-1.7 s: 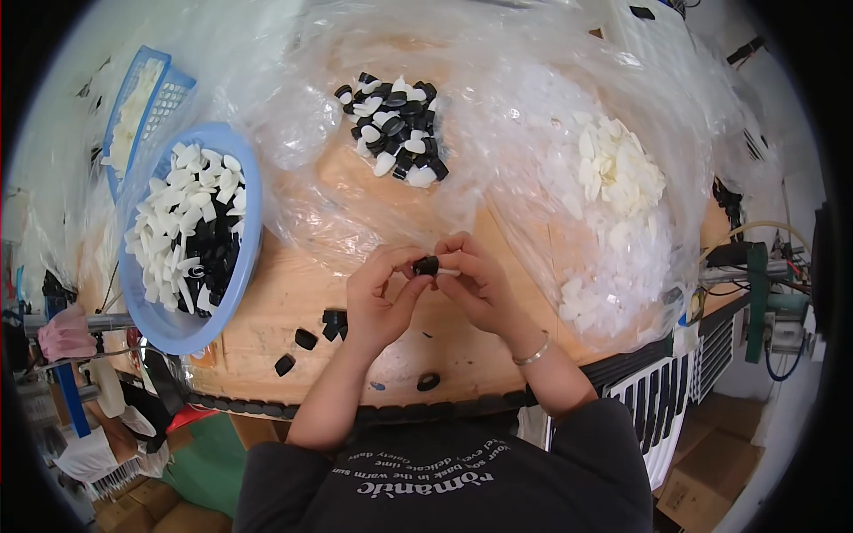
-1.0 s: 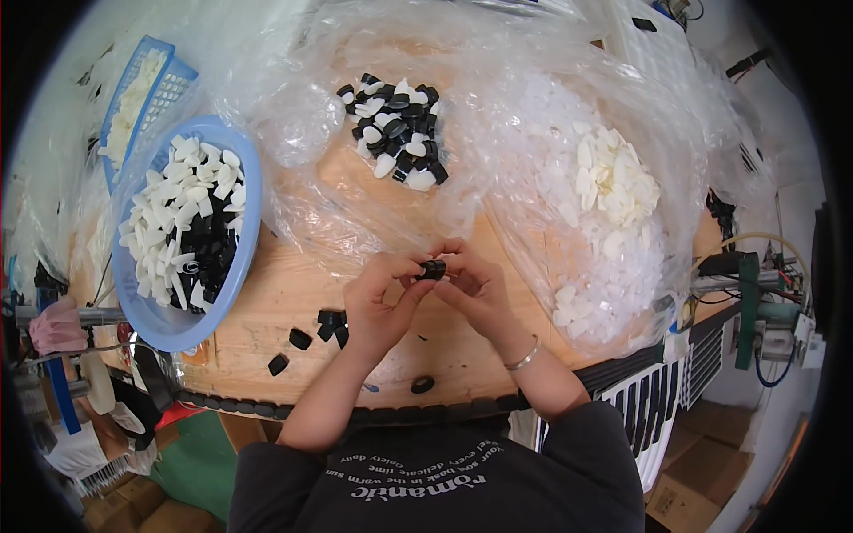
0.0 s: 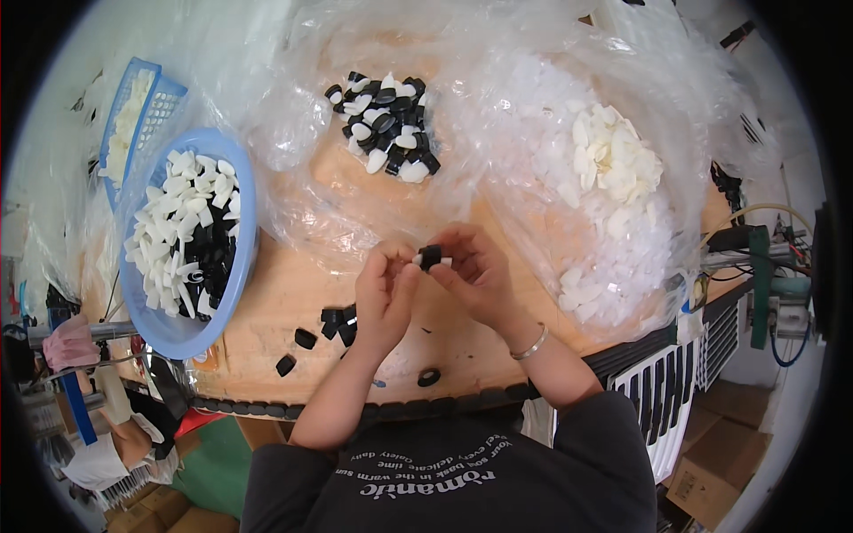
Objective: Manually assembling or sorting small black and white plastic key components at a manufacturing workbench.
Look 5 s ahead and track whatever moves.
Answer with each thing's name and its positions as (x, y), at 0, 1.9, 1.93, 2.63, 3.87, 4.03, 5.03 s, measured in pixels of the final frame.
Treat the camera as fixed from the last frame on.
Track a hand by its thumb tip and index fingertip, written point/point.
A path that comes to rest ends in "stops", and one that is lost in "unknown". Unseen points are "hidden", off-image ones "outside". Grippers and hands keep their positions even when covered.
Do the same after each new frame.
black oval plastic cap: (431, 256) (424, 263) (425, 262) (422, 263) (430, 267) (430, 265) (401, 262)
left hand: (409, 264)/(410, 261) (414, 267)/(418, 255) (413, 267)/(417, 255) (407, 265)/(411, 252) (408, 274)/(417, 261) (414, 274)/(423, 259) (408, 273)/(396, 239)
right hand: (434, 270)/(435, 244) (431, 278)/(439, 266) (432, 276)/(439, 266) (427, 278)/(434, 264) (431, 282)/(437, 268) (429, 283)/(435, 268) (478, 247)/(486, 233)

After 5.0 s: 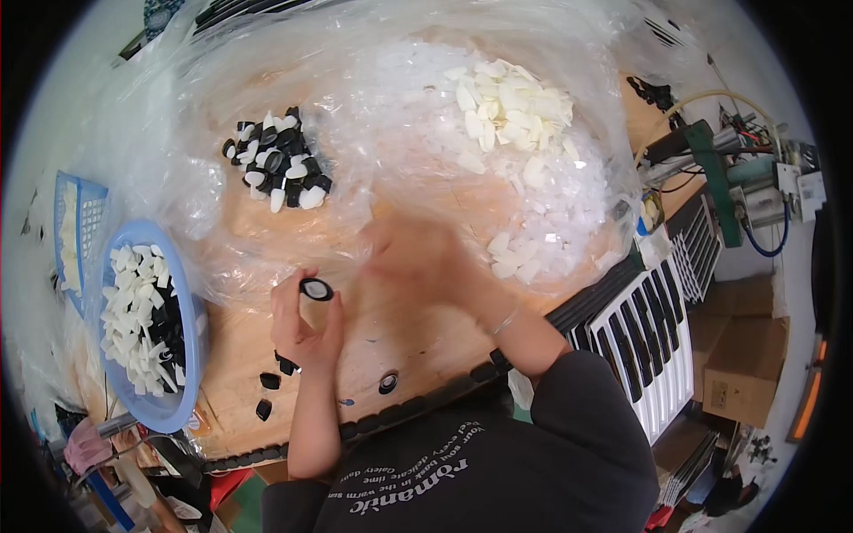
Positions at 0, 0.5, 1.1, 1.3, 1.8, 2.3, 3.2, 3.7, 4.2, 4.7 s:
black oval plastic cap: (316, 289) (343, 289) (338, 293) (342, 291) (353, 298) (324, 284) (356, 284) (367, 294) (364, 255) hidden
translucent oval plastic insert: hidden hidden (337, 295) (342, 291) (333, 288) (323, 285) hidden hidden hidden hidden
left hand: (329, 296)/(301, 271) (352, 298)/(325, 270) (353, 298)/(324, 278) (352, 296)/(323, 273) (357, 298)/(344, 277) (333, 291)/(307, 264) (359, 291)/(343, 268) (375, 304)/(360, 272) (350, 289)/(344, 277) (312, 334)/(286, 311)
right hand: (377, 252)/(379, 236) (451, 201)/(455, 200) (344, 304)/(349, 294) (349, 293)/(346, 271) (349, 297)/(341, 292) (441, 191)/(444, 188) (362, 285)/(367, 281) (366, 290)/(366, 277) (362, 267)/(357, 253) (333, 153)/(353, 87)

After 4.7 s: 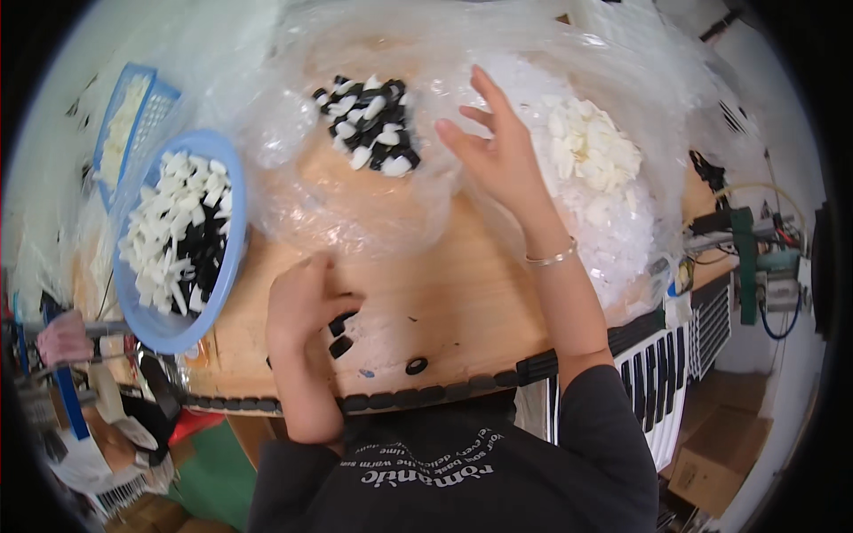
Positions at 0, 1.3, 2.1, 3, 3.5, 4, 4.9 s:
black oval plastic cap: hidden (383, 240) (407, 247) (414, 251) (419, 247) (413, 256) (411, 255)
black oval plastic cap: hidden (386, 276) (371, 270) hidden hidden (381, 267) (404, 267)
white plastic stem piece: hidden (419, 236) (402, 253) (397, 255) (396, 259) hidden hidden
left hand: (354, 297)/(334, 267) (382, 252)/(375, 230) (405, 264)/(396, 242) (393, 252)/(393, 244) (403, 262)/(401, 249) (393, 262)/(400, 246) (404, 266)/(398, 235)
right hand: (447, 130)/(479, 79) (421, 241)/(420, 229) (417, 262)/(404, 250) (416, 267)/(441, 226) (415, 265)/(427, 248) (417, 270)/(422, 258) (407, 270)/(423, 260)

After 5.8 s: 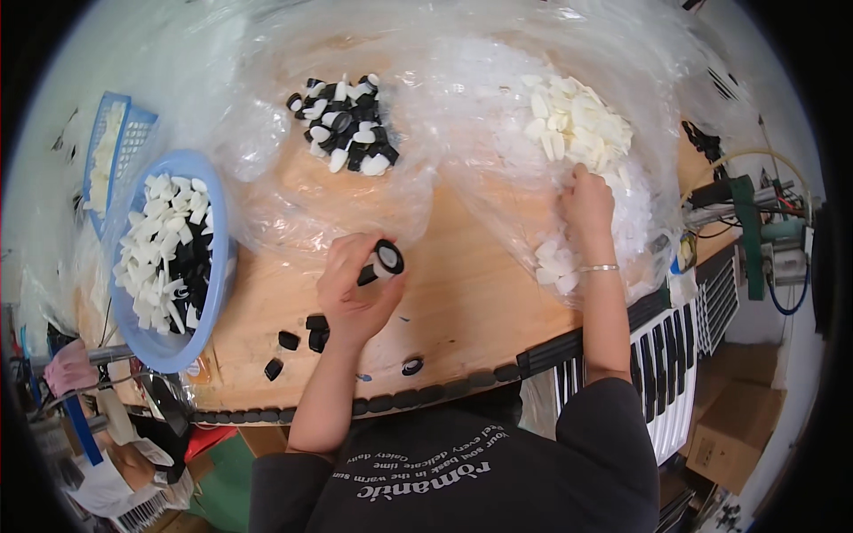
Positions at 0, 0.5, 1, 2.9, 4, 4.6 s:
black oval plastic cap: (388, 257) (392, 258) (411, 263) (398, 256) (400, 259) (408, 268)
translucent oval plastic insert: hidden (432, 231) hidden (398, 256) hidden hidden
translucent oval plastic insert: hidden hidden hidden (449, 219) (400, 259) hidden
left hand: (394, 272)/(382, 232) (398, 267)/(384, 237) (414, 275)/(407, 242) (399, 268)/(388, 235) (402, 273)/(389, 237) (416, 275)/(407, 242)
right hand: (574, 190)/(577, 185) (439, 237)/(442, 229) (421, 258)/(424, 252) (449, 229)/(453, 220) (417, 266)/(414, 241) (407, 269)/(396, 254)

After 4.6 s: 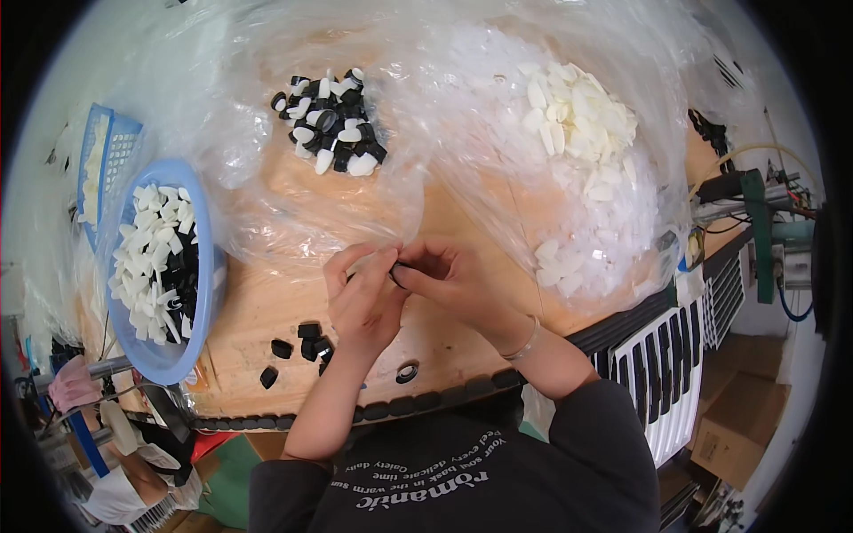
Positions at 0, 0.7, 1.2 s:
black oval plastic cap: (399, 274) (395, 271) (345, 283)
left hand: (409, 281)/(396, 247) (397, 278)/(390, 245) (365, 286)/(325, 255)
right hand: (398, 276)/(386, 259) (394, 274)/(388, 263) (571, 182)/(570, 176)

